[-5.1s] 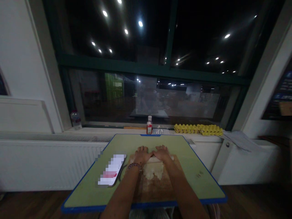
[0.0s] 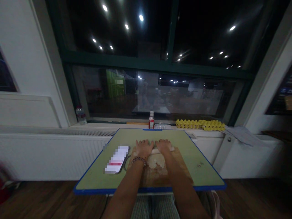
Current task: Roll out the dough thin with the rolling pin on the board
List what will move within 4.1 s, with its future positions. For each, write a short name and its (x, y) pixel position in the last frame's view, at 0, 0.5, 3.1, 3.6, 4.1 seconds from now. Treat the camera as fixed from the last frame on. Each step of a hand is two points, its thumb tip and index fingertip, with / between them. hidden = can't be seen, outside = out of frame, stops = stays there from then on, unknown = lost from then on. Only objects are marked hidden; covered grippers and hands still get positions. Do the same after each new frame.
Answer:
left hand: (153, 144)/(152, 143) (153, 142)/(149, 144) (153, 150)/(153, 149) (153, 151)/(154, 148) (156, 151)/(154, 148)
right hand: (155, 142)/(160, 143) (155, 142)/(159, 143) (154, 155)/(156, 150) unknown

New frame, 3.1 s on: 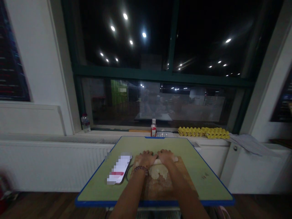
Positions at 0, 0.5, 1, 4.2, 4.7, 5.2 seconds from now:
left hand: (156, 159)/(156, 158) (156, 161)/(157, 157) (159, 160)/(157, 157) (153, 152)/(150, 153) stops

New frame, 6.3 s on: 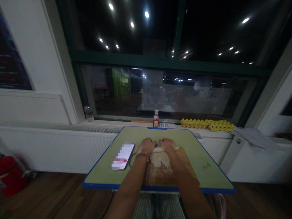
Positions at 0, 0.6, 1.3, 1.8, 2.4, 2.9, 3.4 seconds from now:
pale wooden rolling pin: (158, 149) (159, 149) (158, 149) (158, 150) (160, 153) (162, 158) (159, 151)
left hand: (155, 141)/(152, 143) (155, 141)/(152, 143) (155, 141)/(152, 143) (155, 144)/(155, 145) (157, 148)/(157, 146) (160, 154)/(161, 147) (156, 142)/(153, 135)
right hand: (161, 141)/(163, 144) (159, 141)/(163, 143) (161, 141)/(163, 143) (159, 146)/(162, 143) (160, 151)/(162, 147) (165, 156)/(165, 149) (164, 150)/(166, 144)

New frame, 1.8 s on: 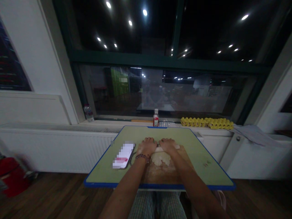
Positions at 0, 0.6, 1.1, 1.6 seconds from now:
pale wooden rolling pin: (159, 149) (160, 152) (162, 156) (160, 149)
left hand: (155, 143)/(155, 143) (157, 146)/(157, 145) (160, 153)/(161, 146) (157, 141)/(153, 134)
right hand: (160, 145)/(162, 141) (160, 150)/(162, 145) (165, 155)/(165, 147) (164, 148)/(166, 143)

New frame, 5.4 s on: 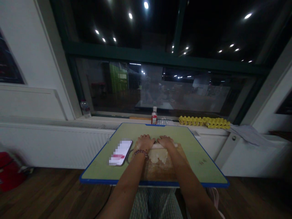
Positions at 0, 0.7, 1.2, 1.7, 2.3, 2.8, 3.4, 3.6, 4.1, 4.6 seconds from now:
pale wooden rolling pin: hidden (157, 147) (158, 152) (159, 159) (159, 164) (159, 156) (159, 159) (159, 155) (157, 148) (157, 146)

